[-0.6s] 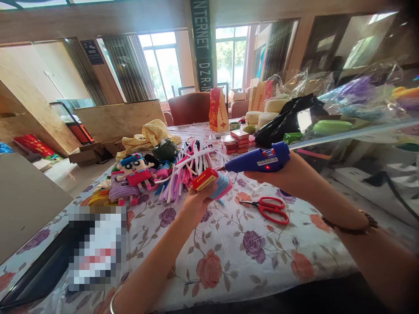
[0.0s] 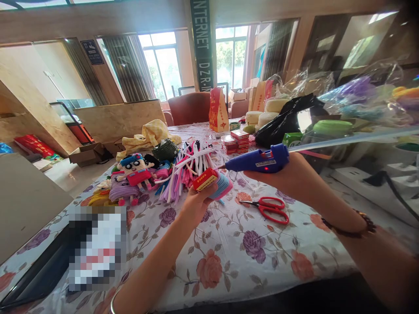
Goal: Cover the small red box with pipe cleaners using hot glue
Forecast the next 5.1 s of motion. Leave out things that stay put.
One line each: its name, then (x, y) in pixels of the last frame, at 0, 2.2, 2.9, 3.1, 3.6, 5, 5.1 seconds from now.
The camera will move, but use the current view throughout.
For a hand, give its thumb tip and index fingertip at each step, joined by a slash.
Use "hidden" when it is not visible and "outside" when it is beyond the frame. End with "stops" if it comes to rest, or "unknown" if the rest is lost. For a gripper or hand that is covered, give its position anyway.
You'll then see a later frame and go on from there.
blue hot glue gun: (263, 160) hidden (274, 165) stops
right hand: (245, 172)/(254, 171) (248, 166)/(243, 161) (232, 182)/(230, 167) (232, 184)/(230, 170) (232, 187)/(230, 173) (229, 192)/(236, 184) (231, 189)/(234, 179)

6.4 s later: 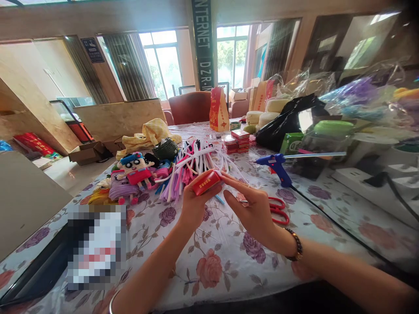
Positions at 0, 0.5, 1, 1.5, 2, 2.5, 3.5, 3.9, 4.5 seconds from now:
small red box wrapped in pipe cleaners: (208, 183) (213, 189) (221, 191) (220, 191) (215, 197) (212, 200) (222, 207) (225, 208) (185, 179)
left hand: (221, 188)/(213, 172) (225, 191)/(219, 175) (226, 195)/(222, 173) (224, 194)/(220, 169) (227, 200)/(214, 182) (225, 199)/(213, 184) (236, 211)/(230, 194) (235, 211)/(233, 199) (200, 182)/(180, 168)
right hand: (226, 193)/(217, 176) (220, 203)/(225, 186) (217, 212)/(234, 187) (220, 210)/(228, 182) (218, 213)/(221, 189) (216, 215)/(215, 188) (228, 186)/(222, 189) (236, 175)/(236, 182) (273, 147)/(274, 153)

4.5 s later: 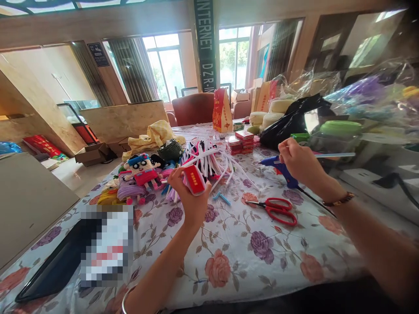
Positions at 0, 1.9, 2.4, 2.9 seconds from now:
small red box wrapped in pipe cleaners: (193, 180) (168, 177) (167, 177) (145, 178)
left hand: (207, 183)/(188, 168) (184, 177)/(157, 171) (183, 177)/(156, 170) (164, 174)/(134, 173)
right hand: (280, 147)/(281, 153) (247, 150)/(247, 145) (242, 151)/(241, 146) (245, 158)/(245, 153)

